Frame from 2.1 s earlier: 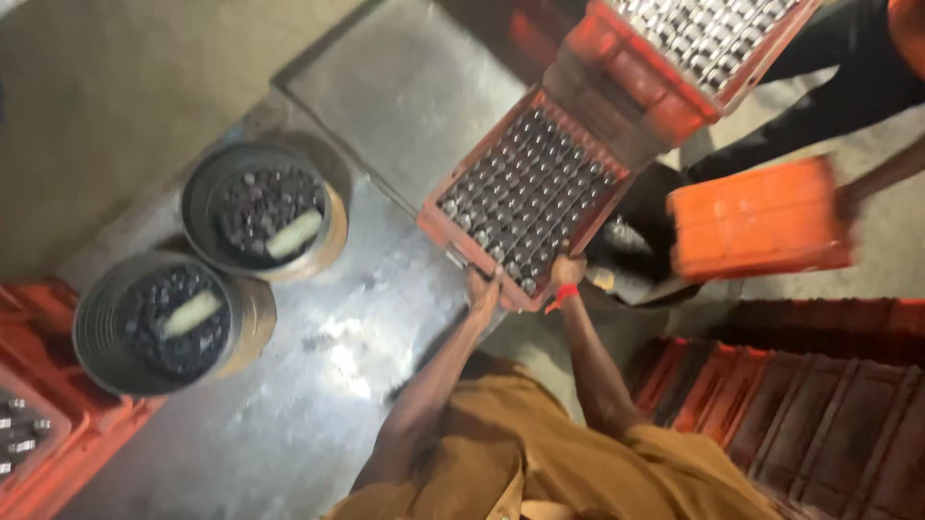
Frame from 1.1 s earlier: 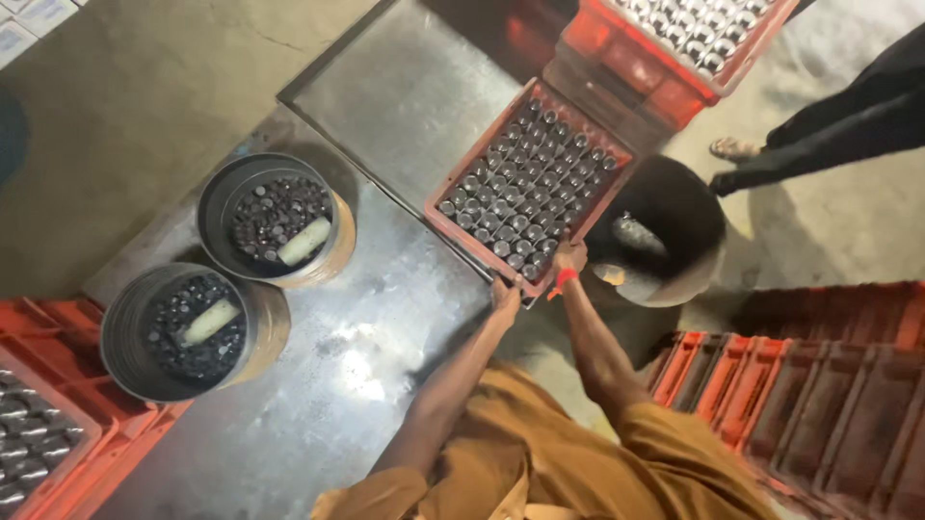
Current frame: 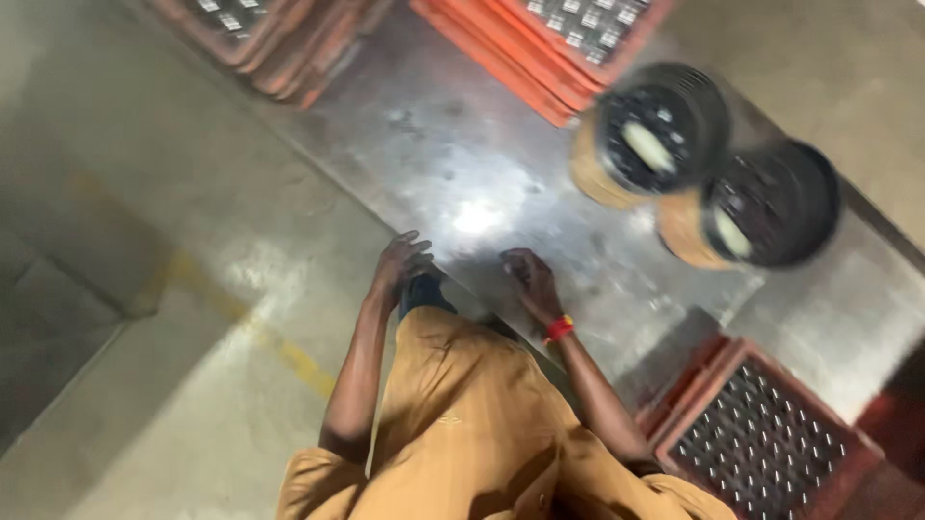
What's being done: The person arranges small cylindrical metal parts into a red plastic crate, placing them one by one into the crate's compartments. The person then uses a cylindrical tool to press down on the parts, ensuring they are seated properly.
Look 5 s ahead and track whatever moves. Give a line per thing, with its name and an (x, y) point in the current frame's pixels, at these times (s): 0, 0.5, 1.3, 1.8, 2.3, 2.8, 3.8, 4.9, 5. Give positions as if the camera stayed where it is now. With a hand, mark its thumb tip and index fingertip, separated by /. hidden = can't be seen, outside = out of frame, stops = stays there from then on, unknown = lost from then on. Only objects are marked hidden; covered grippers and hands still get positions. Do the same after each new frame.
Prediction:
red crate of shiny metal cylinders: (231, 20) (231, 20) outside (340, 82) (447, 214) (502, 238) (517, 212) stops
left hand: (407, 234)/(420, 226) (226, 87)/(230, 85) (217, 64)/(174, 59) (243, 27)/(220, 6) (377, 162)/(374, 156) (441, 182)/(429, 176) (448, 143)/(436, 139) (426, 131)/(423, 128) (426, 135)/(425, 130)
right hand: (506, 263)/(507, 251) (370, 83)/(365, 79) (315, 59)/(340, 66) (433, 180)/(436, 176) (541, 259)/(535, 279) (592, 283)/(584, 303) (580, 147)/(601, 128) (690, 112)/(665, 122) (698, 131)/(675, 129)

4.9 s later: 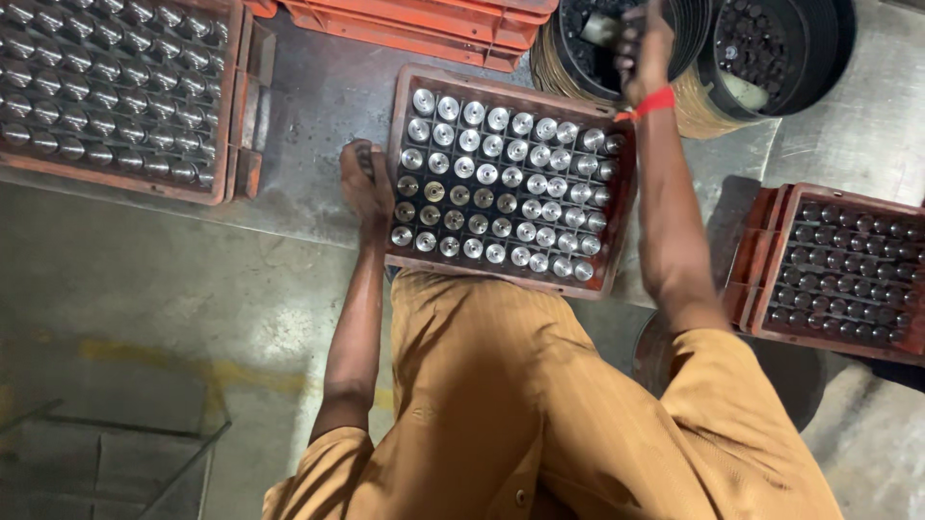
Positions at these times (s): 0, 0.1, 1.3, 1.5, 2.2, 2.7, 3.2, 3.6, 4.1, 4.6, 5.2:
handful of small dark caps: (632, 43) (646, 40) (506, 230) (500, 222) (530, 217) (512, 223) (525, 221) (541, 228) (525, 220) (523, 238) (535, 255)
left hand: (374, 147)/(369, 144) (378, 151)/(372, 146) (497, 204)/(509, 207) (493, 202)/(511, 203) (534, 210)/(539, 201) (510, 198)/(517, 204) (529, 199)/(534, 195) (549, 213)/(552, 213) (533, 204)/(538, 199) (519, 217)/(533, 220) (552, 241)/(553, 235)
right hand: outside/(621, 1) outside/(636, 4) (608, 169)/(611, 158) (612, 152)/(614, 142) (558, 216)/(562, 208) (603, 186)/(600, 174) (593, 198)/(595, 174) (582, 220)/(578, 212) (589, 211)/(597, 193) (585, 240)/(587, 224) (573, 256)/(584, 233)

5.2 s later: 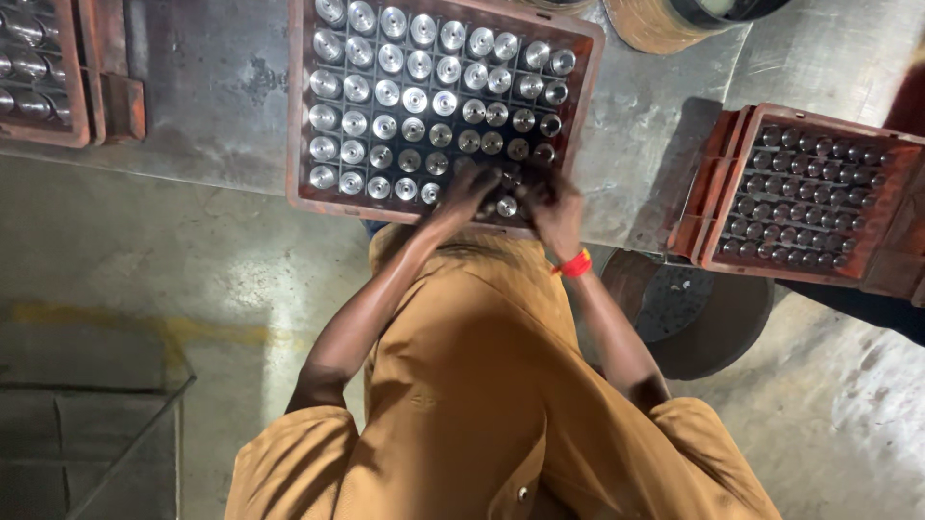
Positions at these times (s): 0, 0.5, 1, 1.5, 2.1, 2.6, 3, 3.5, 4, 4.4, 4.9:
handful of small dark caps: (484, 191) (478, 185) (491, 187) (482, 190) (498, 190) (472, 190) (493, 187) (465, 181) (480, 181) (466, 171) (474, 159)
left hand: (502, 175)/(503, 168) (474, 160)/(483, 163) (509, 183)/(509, 194) (491, 175)/(499, 170) (509, 192)/(513, 171) (470, 164)/(478, 181) (502, 184)/(506, 187) (468, 156)/(474, 170) (490, 166)/(493, 167) (473, 151)/(474, 165) (482, 154)/(487, 152)
right hand: (524, 190)/(535, 164) (534, 192)/(538, 180) (525, 202)/(538, 174) (531, 217)/(535, 209) (520, 210)/(531, 199) (512, 216)/(507, 210) (511, 206)/(517, 187) (510, 188)/(510, 175) (524, 174)/(527, 160) (526, 162)/(517, 149) (530, 141)/(532, 126)

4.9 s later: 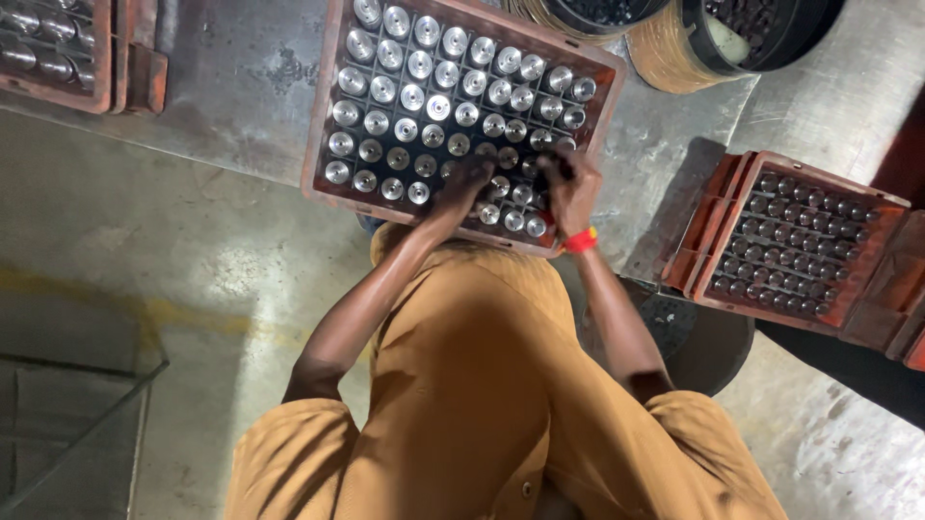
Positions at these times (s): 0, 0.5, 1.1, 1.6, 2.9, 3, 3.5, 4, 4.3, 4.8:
handful of small dark caps: hidden hidden hidden hidden (485, 170) (466, 176) (463, 165) (461, 165) (457, 159) (463, 166)
left hand: (493, 169)/(497, 168) (482, 163)/(486, 165) (453, 149)/(459, 147) (445, 148)/(449, 144) (481, 146)/(493, 148) (472, 139)/(484, 149) (469, 136)/(480, 147) (462, 139)/(475, 147) (449, 138)/(464, 144) (466, 141)/(474, 154)
right hand: (541, 162)/(544, 148) (531, 149)/(536, 143) outside outside (520, 142)/(520, 129) (546, 130)/(549, 114) (538, 132)/(548, 116) (557, 106)/(562, 91) (558, 84)/(559, 77) (493, 144)/(494, 133)

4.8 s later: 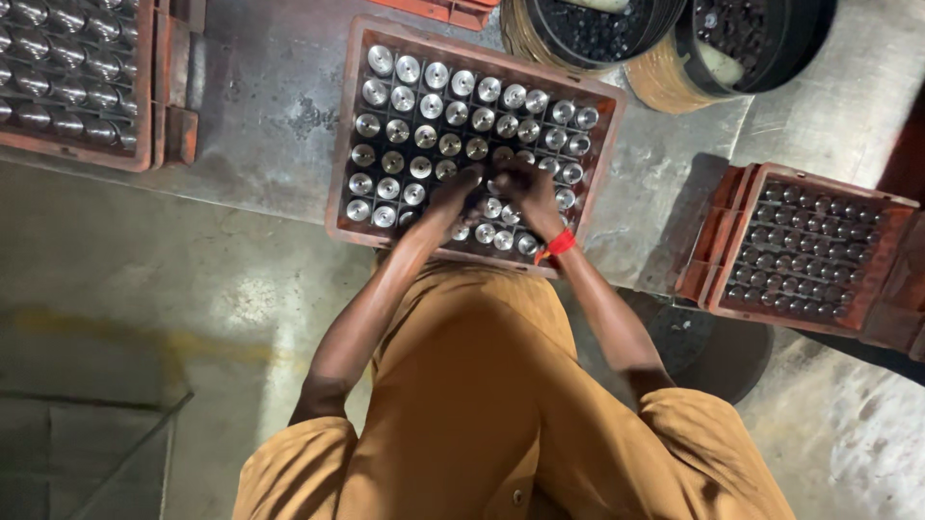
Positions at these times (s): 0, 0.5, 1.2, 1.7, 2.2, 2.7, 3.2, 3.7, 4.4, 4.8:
handful of small dark caps: (474, 194) (442, 190) (473, 187) (447, 184) (468, 186) (450, 183) (455, 188) (463, 188) (462, 192) (480, 180)
left hand: (476, 169)/(484, 182) (441, 161)/(448, 170) (480, 165)/(485, 176) (445, 162)/(448, 164) (475, 168)/(480, 164) (448, 156)/(459, 161) (456, 164)/(460, 171) (462, 159)/(470, 166) (459, 169)/(467, 172) (484, 178)/(492, 177)
right hand: (502, 172)/(501, 161) (545, 111)/(541, 100) (488, 171)/(486, 156) (525, 104)/(518, 90) (500, 161)/(498, 154) (513, 138)/(507, 124) (529, 150)/(534, 138) (530, 148)/(525, 130) (504, 164)/(505, 151) (498, 189)/(504, 164)

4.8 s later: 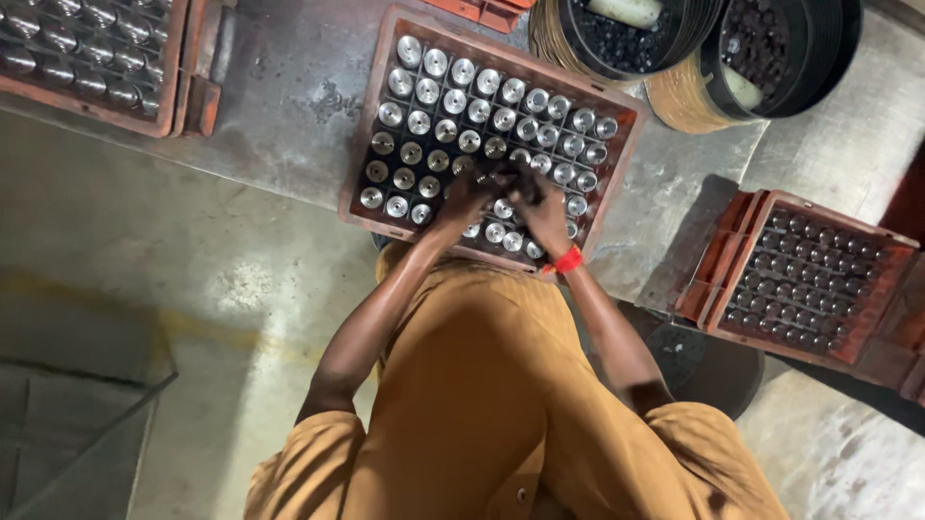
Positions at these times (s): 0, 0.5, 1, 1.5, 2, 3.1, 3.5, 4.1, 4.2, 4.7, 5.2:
handful of small dark caps: (493, 182) (478, 193) (492, 211) (459, 204) hidden hidden hidden hidden hidden hidden hidden
handful of small dark caps: hidden hidden hidden hidden hidden hidden (596, 17) (542, 137) (492, 189) (460, 220) (467, 218)
left hand: (497, 181)/(504, 180) (474, 165)/(486, 184) (496, 188)/(505, 190) (465, 179)/(472, 187) (478, 189)/(478, 198) (436, 166)/(442, 162) (440, 159)/(444, 156) (468, 159)/(486, 160) (481, 170)/(505, 173) (459, 189)/(471, 200) (471, 200)/(478, 203)
right hand: (510, 192)/(518, 169) (535, 175)/(538, 166) (517, 201)/(516, 195) (505, 200)/(508, 183) (533, 201)/(538, 187) (561, 55)/(554, 45) outside (526, 141)/(546, 103) (498, 164)/(505, 162) (510, 213)/(511, 200) (497, 225)/(507, 196)

